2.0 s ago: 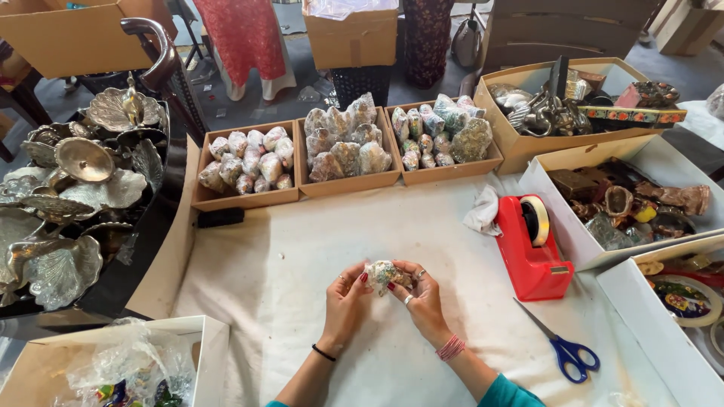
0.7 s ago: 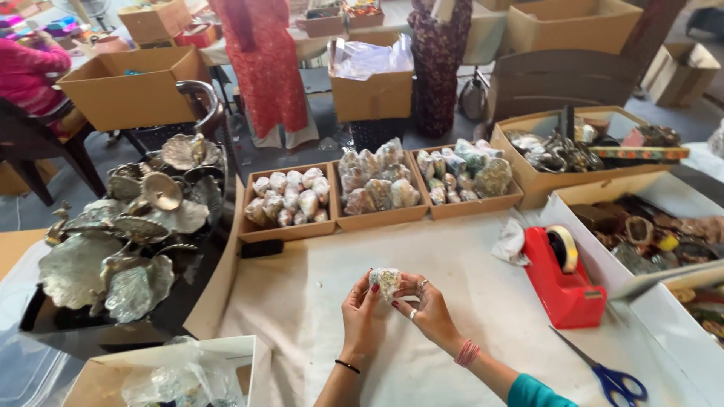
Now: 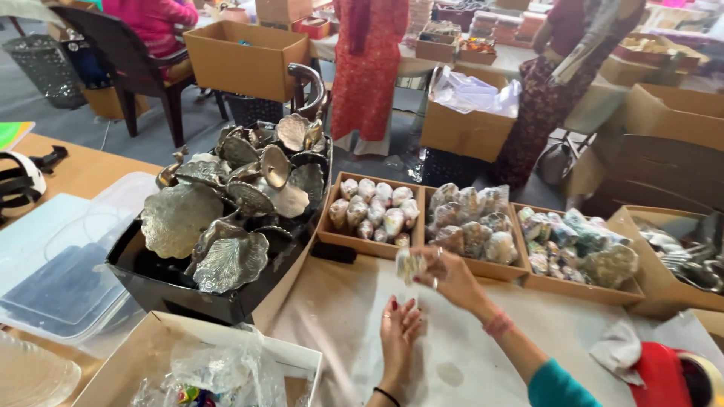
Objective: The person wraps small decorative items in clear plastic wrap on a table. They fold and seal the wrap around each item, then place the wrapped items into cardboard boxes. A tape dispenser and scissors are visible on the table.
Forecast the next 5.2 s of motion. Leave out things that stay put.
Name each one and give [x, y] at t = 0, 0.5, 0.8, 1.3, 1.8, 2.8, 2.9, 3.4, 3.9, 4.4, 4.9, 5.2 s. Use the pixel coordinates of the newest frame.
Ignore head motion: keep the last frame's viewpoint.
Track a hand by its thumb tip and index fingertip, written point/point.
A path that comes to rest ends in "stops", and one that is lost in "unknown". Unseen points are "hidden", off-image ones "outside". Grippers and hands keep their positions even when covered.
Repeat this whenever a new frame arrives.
small plastic-wrapped ornament: [409, 265] [350, 209] [343, 211] [338, 218] [338, 235] stops
colorful painted animal figurine: [197, 397] [197, 397] [197, 397] [197, 397] [197, 397] [197, 397] [197, 397] [197, 397] [197, 397] [197, 397] outside outside
left hand: [395, 308]/[393, 297] [411, 302]/[407, 288] [411, 302]/[411, 288] [409, 306]/[410, 291] [408, 308]/[406, 292] [403, 327]/[401, 308] [394, 330]/[392, 311] [423, 354]/[409, 332] [429, 358]/[414, 335] outside outside outside
right hand: [416, 278]/[411, 252] [354, 208]/[349, 193] [353, 215]/[340, 196] [342, 226]/[337, 213] [353, 221]/[339, 201] [497, 397]/[490, 358] outside/[508, 377] outside/[552, 404] outside outside outside outside

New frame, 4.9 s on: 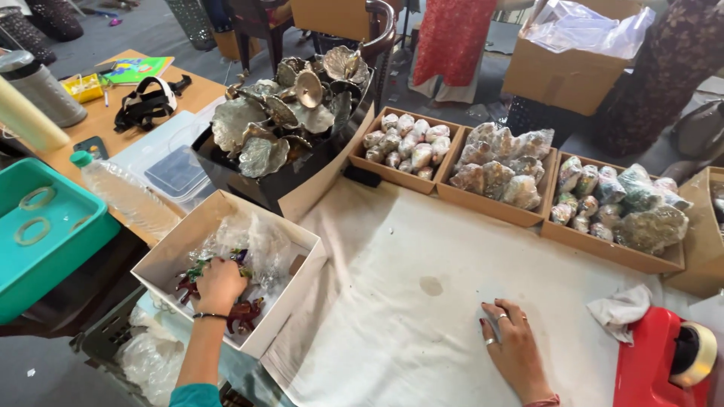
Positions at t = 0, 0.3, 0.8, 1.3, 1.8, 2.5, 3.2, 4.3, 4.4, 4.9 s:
colorful painted animal figurine: [230, 267] [237, 264] [468, 312] [504, 315] [484, 298] [466, 272] [462, 275] [465, 277] stops
white wiping cloth: [620, 311] [620, 311] [620, 311] [620, 311] [620, 311] [497, 262] [476, 277] stops
left hand: [247, 280]/[231, 271] [240, 276]/[227, 261] [491, 327]/[480, 302] [499, 322]/[500, 294] [490, 306]/[486, 289] [470, 285]/[472, 271] [470, 285]/[472, 276] [468, 287]/[477, 273] stops
right hand: [485, 324]/[486, 305] [486, 324]/[488, 305] [485, 325]/[508, 296] [507, 325]/[529, 296] [521, 315]/[534, 290] [490, 282]/[495, 266] [485, 280]/[483, 264] [485, 283]/[486, 269] stops

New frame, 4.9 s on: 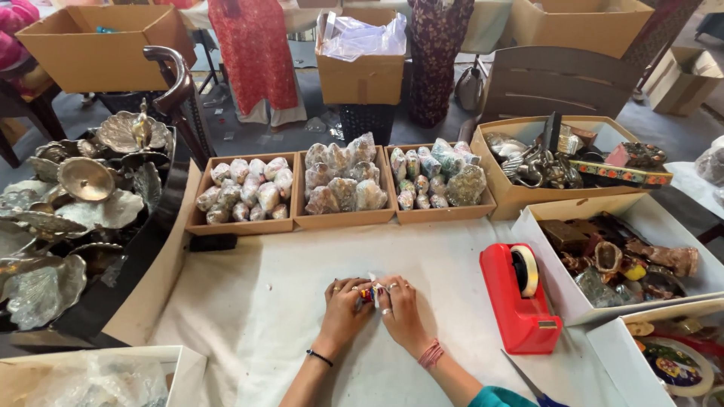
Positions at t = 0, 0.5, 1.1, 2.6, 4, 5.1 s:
white wiping cloth: [377, 291] [381, 285] [376, 289] [377, 272] [378, 287] [377, 281]

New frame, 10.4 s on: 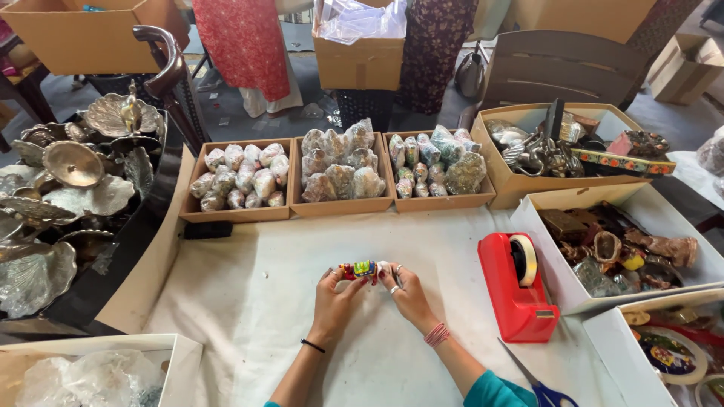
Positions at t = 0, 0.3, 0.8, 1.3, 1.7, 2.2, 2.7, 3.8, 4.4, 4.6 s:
right hand: [383, 273]/[378, 272] [389, 267]/[379, 270] [387, 276]/[385, 274] [401, 261]/[392, 259] [378, 279]/[379, 259] [378, 278]/[382, 272] [384, 274]/[386, 280] [380, 278]/[379, 270] stops

